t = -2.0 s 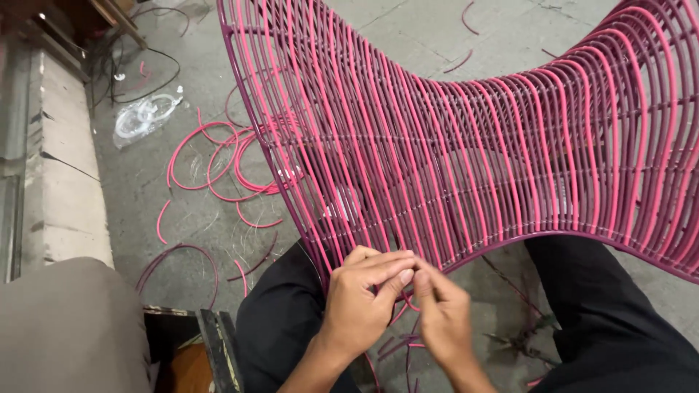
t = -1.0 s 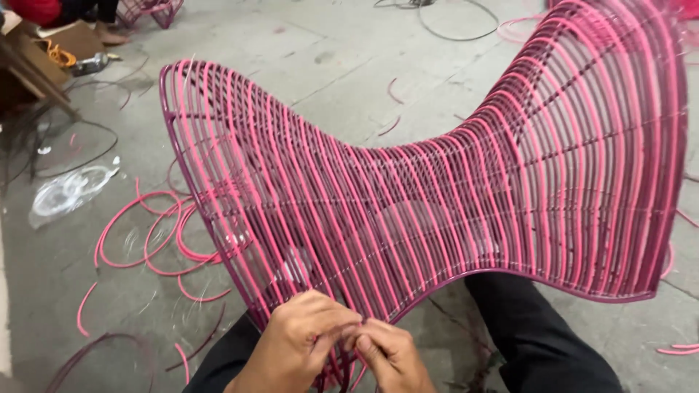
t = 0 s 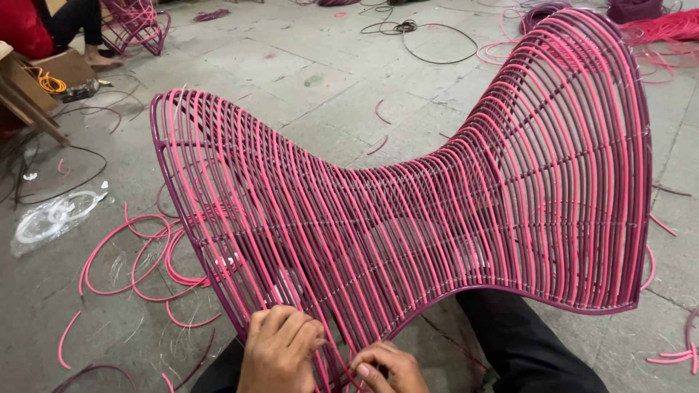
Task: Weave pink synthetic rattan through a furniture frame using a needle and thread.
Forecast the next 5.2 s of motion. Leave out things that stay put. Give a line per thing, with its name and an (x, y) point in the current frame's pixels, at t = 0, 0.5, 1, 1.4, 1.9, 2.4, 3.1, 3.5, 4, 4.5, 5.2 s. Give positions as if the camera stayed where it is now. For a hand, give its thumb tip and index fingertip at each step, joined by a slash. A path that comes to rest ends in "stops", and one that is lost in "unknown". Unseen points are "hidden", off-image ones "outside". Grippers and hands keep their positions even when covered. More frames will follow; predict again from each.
left hand: (318, 341)/(318, 332) (305, 334)/(300, 327) unknown
right hand: (360, 363)/(358, 365) (366, 362)/(363, 353) (366, 359)/(365, 350) (364, 359)/(361, 352) (364, 356)/(364, 344) (364, 354)/(364, 347) (363, 351)/(360, 355) (363, 348)/(360, 350) (364, 351)/(356, 346) (369, 350)/(366, 339) (364, 356)/(366, 341)

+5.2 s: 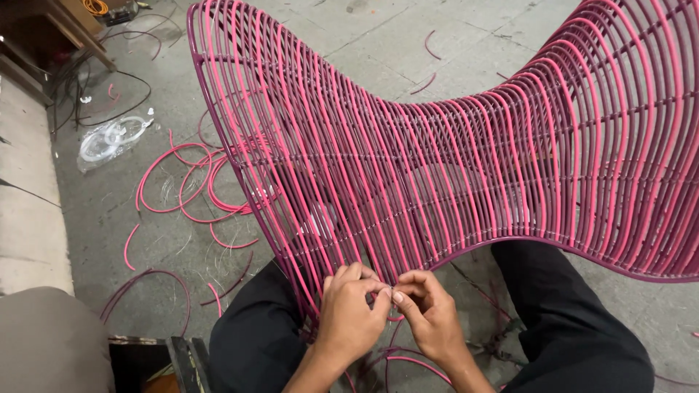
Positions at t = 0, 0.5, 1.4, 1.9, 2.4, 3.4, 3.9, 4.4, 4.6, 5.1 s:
needle with clear thread: (391, 289) (390, 290) (379, 292) (378, 289) (377, 296) (375, 328) (379, 347) (397, 350) (400, 351) (411, 370)
pink rattan strand: (395, 318) (396, 317) (387, 307) (388, 305) (390, 309) (380, 301) stops
left hand: (388, 292)/(385, 290) (385, 287)/(382, 286) (366, 282)/(378, 285) (360, 286)/(370, 295) (349, 287)/(356, 295) (366, 339)/(372, 355) (371, 356)/(372, 378) (393, 366)/(397, 386) (396, 367)/(399, 386) (410, 343)/(410, 361)
right hand: (396, 296)/(400, 282) (399, 294)/(391, 285) (390, 298)/(393, 284) (390, 295)/(403, 268) (392, 303)/(395, 274) (385, 318)/(387, 304) (431, 326)/(429, 332) outside outside outside

